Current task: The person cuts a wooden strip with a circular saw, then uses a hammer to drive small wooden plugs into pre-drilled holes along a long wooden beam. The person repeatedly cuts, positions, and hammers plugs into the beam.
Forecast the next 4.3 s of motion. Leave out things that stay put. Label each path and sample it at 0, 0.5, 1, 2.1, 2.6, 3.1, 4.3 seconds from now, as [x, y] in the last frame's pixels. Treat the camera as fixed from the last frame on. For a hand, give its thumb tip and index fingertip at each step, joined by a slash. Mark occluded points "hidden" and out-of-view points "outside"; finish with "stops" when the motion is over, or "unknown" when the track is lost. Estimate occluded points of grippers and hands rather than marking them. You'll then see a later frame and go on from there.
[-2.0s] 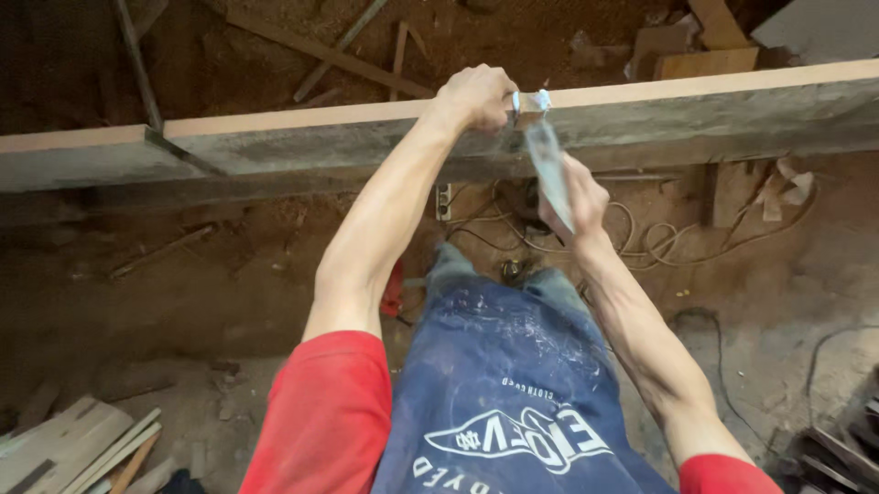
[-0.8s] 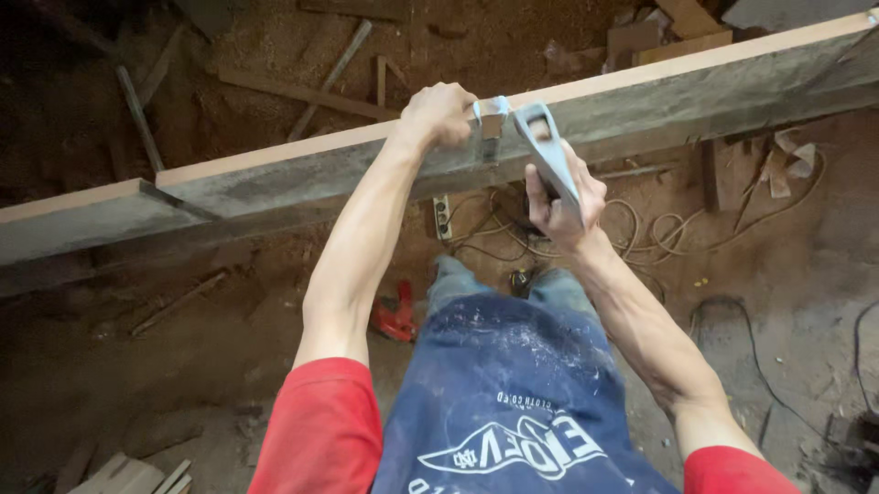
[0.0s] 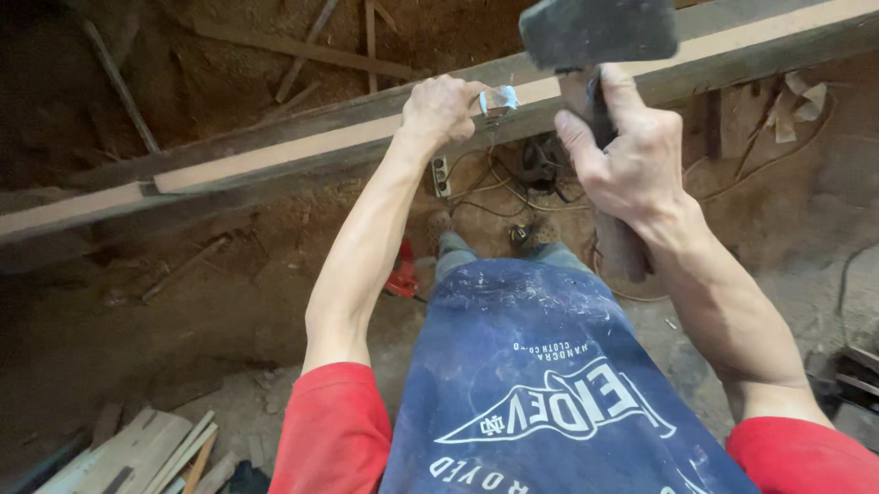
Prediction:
hatchet with wooden handle: [604, 117] [590, 100] [538, 131] [574, 119] [579, 110] [557, 114] [559, 117]
long wooden beam with peeling white paint: [460, 117] [462, 109] [464, 119] [476, 148] [468, 107] [463, 111] [452, 105]
small wooden plug with glue: [496, 100] [495, 90] hidden [500, 141] [494, 83] [491, 86] [485, 83]
left hand: [461, 116]/[490, 89] [459, 115]/[482, 93] [465, 121]/[478, 103] [470, 163]/[478, 148] [486, 119]/[467, 93] [486, 110]/[471, 93] [465, 105]/[474, 92]
right hand: [564, 123]/[589, 78] [550, 106]/[567, 69] [527, 145]/[534, 102] [551, 128]/[549, 78] [554, 126]/[569, 83] [536, 128]/[553, 75] [532, 125]/[546, 81]

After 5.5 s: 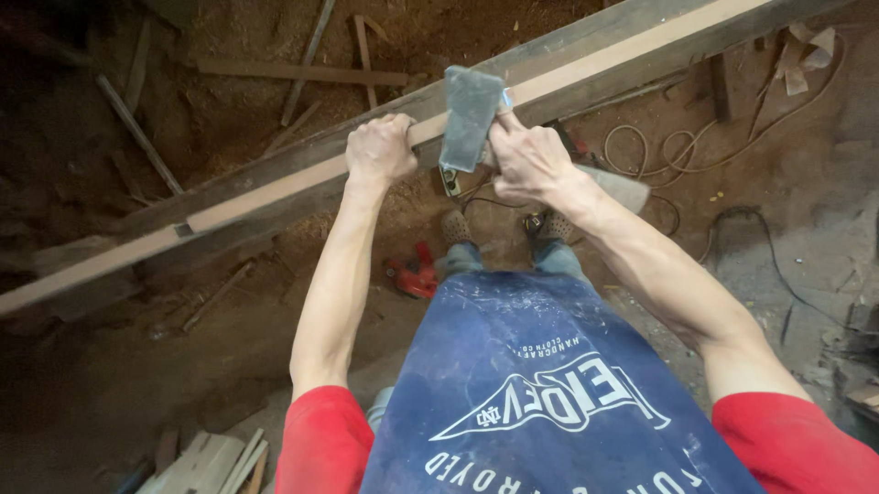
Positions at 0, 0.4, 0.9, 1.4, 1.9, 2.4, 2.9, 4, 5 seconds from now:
hatchet with wooden handle: [515, 148] [533, 186] [538, 183] [583, 183] [538, 174] [638, 107] [600, 139] [599, 133] [797, 62]
long wooden beam with peeling white paint: [453, 123] [457, 146] [462, 162] [467, 163] [474, 163] [465, 137] [456, 116] [450, 128] [601, 76]
left hand: [400, 141]/[407, 128] [415, 192]/[419, 163] [431, 208]/[429, 183] [429, 223]/[430, 182] [425, 223]/[429, 186] [391, 183]/[404, 148] [411, 161]/[387, 132] [417, 164]/[386, 143] [522, 144]/[536, 114]
right hand: [509, 172]/[503, 133] [547, 216]/[525, 178] [542, 218]/[528, 189] [572, 209]/[581, 184] [544, 195]/[539, 168] [577, 145]/[602, 103] [580, 184]/[593, 155] [624, 58]/[626, 77] [769, 43]/[785, 49]

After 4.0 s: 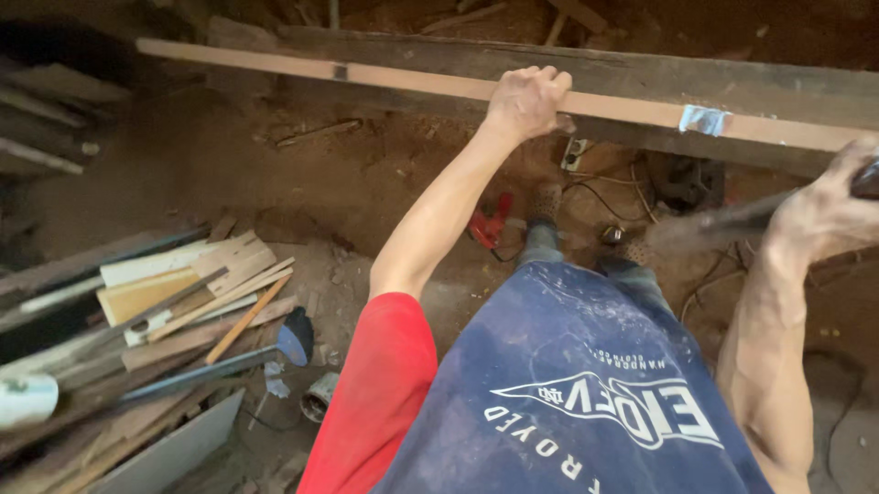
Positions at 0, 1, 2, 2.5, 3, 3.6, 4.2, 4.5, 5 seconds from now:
hatchet with wooden handle: [783, 209] outside outside outside hidden hidden hidden hidden hidden
long wooden beam with peeling white paint: [632, 113] [802, 149] [809, 133] [808, 145] stops
left hand: [568, 126]/[555, 89] [685, 168]/[725, 146] [699, 170]/[779, 120] [665, 272]/[665, 242] [531, 359]/[520, 344] [555, 339]/[543, 327] [597, 344]/[596, 339] [548, 345]/[540, 334] [549, 295]/[540, 277]
right hand: outside/[860, 167] outside outside [777, 225]/[817, 180] [598, 237]/[607, 207] [630, 299]/[642, 287] [653, 286]/[659, 278] [574, 315]/[571, 298] [600, 230]/[601, 218]

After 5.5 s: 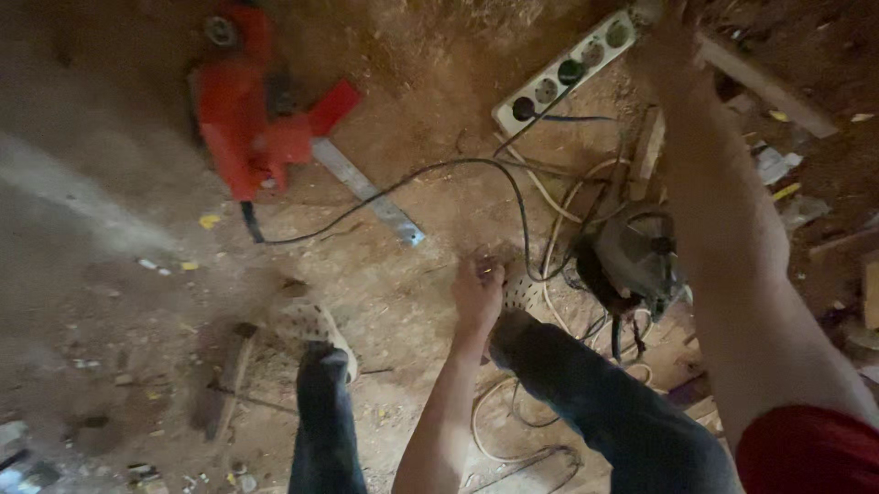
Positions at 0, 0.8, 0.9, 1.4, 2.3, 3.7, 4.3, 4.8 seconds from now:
narrow wooden strip: [755, 82] [510, 277] [516, 284] [529, 280] hidden hidden hidden hidden
left hand: [498, 263]/[484, 246] [474, 307]/[481, 276] [459, 316]/[459, 285] [416, 348]/[393, 313] unknown
right hand: [650, 45]/outside [472, 406]/[460, 392] [495, 373]/[506, 326] [595, 300]/[602, 267] unknown

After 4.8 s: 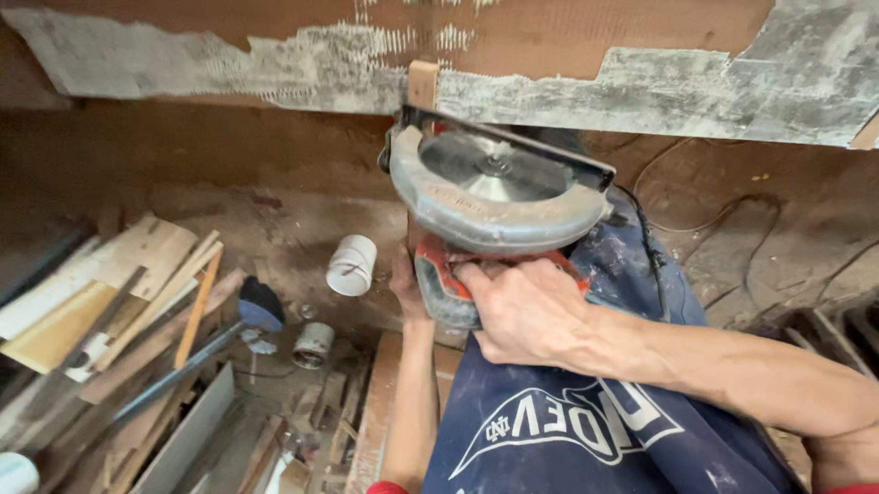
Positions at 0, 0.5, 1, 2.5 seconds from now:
narrow wooden strip: [422, 103] [425, 96] [447, 71] [428, 319]
red and grey circular saw: [494, 206] [465, 199] [350, 285] [399, 364]
left hand: [405, 253]/[419, 243] [427, 250]/[422, 237] [426, 236]/[409, 219] [446, 328]/[437, 320]
right hand: [489, 323]/[471, 267] [475, 311]/[457, 260] [462, 289]/[434, 235] [424, 368]/[404, 332]

